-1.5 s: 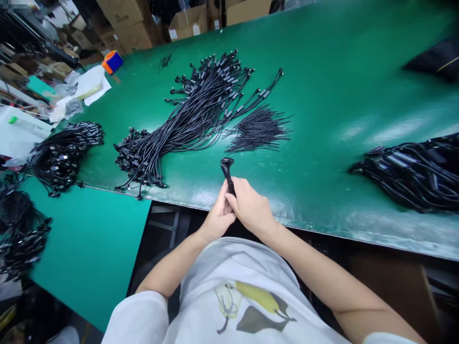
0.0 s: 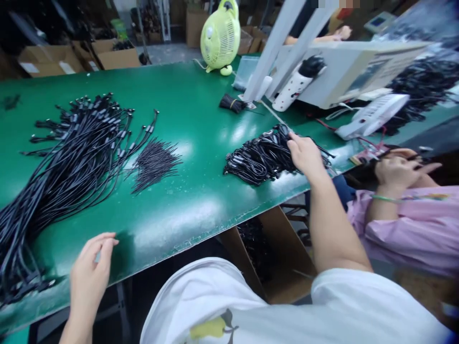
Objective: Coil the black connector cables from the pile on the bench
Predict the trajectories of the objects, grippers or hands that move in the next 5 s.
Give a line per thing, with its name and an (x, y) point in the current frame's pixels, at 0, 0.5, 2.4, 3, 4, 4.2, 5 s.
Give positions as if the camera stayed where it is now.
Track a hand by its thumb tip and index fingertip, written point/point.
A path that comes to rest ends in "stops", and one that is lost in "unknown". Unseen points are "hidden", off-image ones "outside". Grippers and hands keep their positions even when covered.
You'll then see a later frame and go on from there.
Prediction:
black connector cable: hidden hidden (62, 277) (64, 269) (58, 259) (93, 275) (133, 261)
left hand: (109, 239)/(114, 242) (25, 256)/(9, 247) outside outside/(46, 309) (32, 289)/(54, 258) (89, 287)/(109, 263) (160, 271)/(145, 245)
right hand: (294, 138)/(294, 134) (180, 178)/(180, 173) (97, 251)/(122, 232) (146, 204)/(147, 192) (154, 279)/(163, 283) (113, 284)/(131, 277) (115, 252)/(123, 256)

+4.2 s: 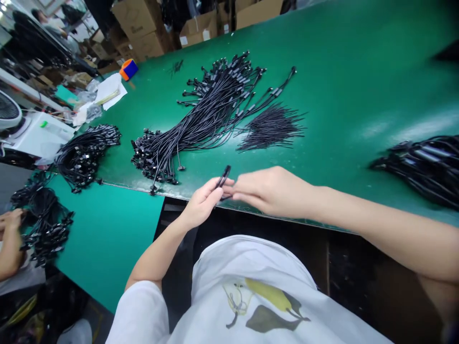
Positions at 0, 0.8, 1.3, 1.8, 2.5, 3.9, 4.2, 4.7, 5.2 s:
black connector cable: (223, 183) (238, 194) (249, 203) (255, 197) (240, 181) (240, 191) (241, 199) (229, 184) (230, 202)
left hand: (223, 187)/(230, 183) (251, 216)/(242, 193) (250, 203)/(254, 212) (253, 195)/(262, 205) (243, 185)/(243, 196) (242, 195)/(247, 193) (245, 202)/(245, 202) (230, 188)/(231, 185) (228, 191)/(237, 189)
right hand: (237, 194)/(243, 201) (246, 174)/(236, 185) (249, 162)/(239, 177) (256, 157)/(249, 172) (297, 135)/(296, 136) (245, 204)/(241, 200) (246, 204)/(247, 205) (233, 187)/(240, 196) (234, 202)/(243, 211)

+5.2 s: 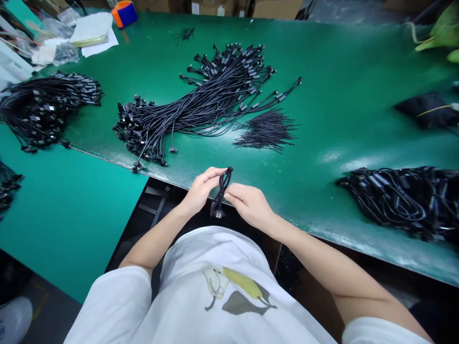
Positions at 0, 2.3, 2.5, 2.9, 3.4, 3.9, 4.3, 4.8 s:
black connector cable: hidden hidden (182, 112) (154, 136) (111, 83) (190, 173) (185, 165) (192, 158)
left hand: (222, 181)/(231, 180) (160, 119)/(162, 116) (173, 119)/(174, 117) (111, 170)/(121, 171) outside (143, 169)/(151, 165) (162, 169)/(168, 179) (181, 163)/(190, 156)

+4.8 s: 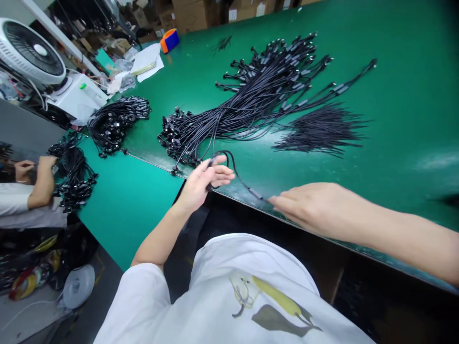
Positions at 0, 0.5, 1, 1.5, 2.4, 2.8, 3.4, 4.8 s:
black connector cable: (227, 162) (255, 180) (259, 190) (256, 185) (275, 206) (298, 207) (276, 187) (270, 184)
left hand: (217, 167)/(225, 160) (253, 176)/(254, 189) (248, 181)/(243, 199) (270, 195)/(253, 200) (276, 195)/(281, 214) (295, 208)/(294, 224) (281, 191)/(274, 203) (268, 194)/(262, 201)
right hand: (278, 205)/(279, 210) (276, 165)/(270, 183) (282, 179)/(266, 190) (282, 174)/(270, 186) (293, 158)/(278, 171) (311, 158)/(299, 180) (334, 138)/(321, 143) (267, 203)/(258, 196)

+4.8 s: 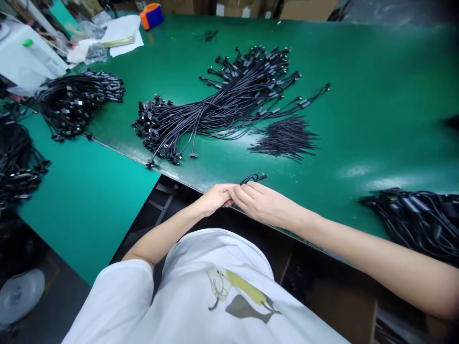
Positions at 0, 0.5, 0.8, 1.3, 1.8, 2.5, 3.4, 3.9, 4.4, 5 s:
black connector cable: (244, 183) (237, 181) (237, 186) (231, 202) (240, 196) (248, 180) outside hidden hidden hidden
black connector cable: hidden hidden hidden hidden hidden hidden hidden hidden (233, 97) (238, 149)
left hand: (241, 193)/(236, 199) (236, 184)/(237, 190) (235, 187)/(240, 180) (240, 193)/(247, 191) (242, 195)/(242, 183) (243, 196)/(257, 177) unknown
right hand: (239, 201)/(233, 194) (239, 189)/(240, 194) (241, 182)/(245, 193) (237, 201)/(241, 212) (246, 189)/(248, 201) (250, 188)/(245, 177) outside/(450, 212) outside (319, 57)/(307, 65) (252, 169)/(258, 175)

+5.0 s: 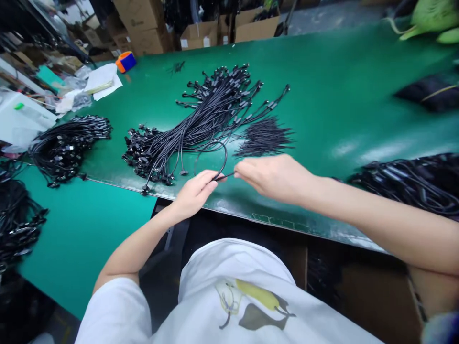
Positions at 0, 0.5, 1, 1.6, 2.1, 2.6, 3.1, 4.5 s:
black connector cable: (219, 162) (209, 171) (220, 169) (241, 188) (241, 197) (245, 204) (255, 206) (264, 215)
left hand: (216, 179)/(223, 176) (191, 175)/(197, 182) (211, 173)/(216, 164) (233, 184)/(234, 198) (256, 221)/(243, 194) (255, 225)/(253, 205) (262, 231)/(261, 204) (264, 226)/(268, 228)
right hand: (236, 178)/(245, 181) (288, 160)/(285, 157) (254, 216)/(257, 219) (251, 169)/(250, 185) (246, 181)/(242, 181) (243, 186)/(242, 184) (262, 178)/(253, 184) (278, 167)/(263, 190)

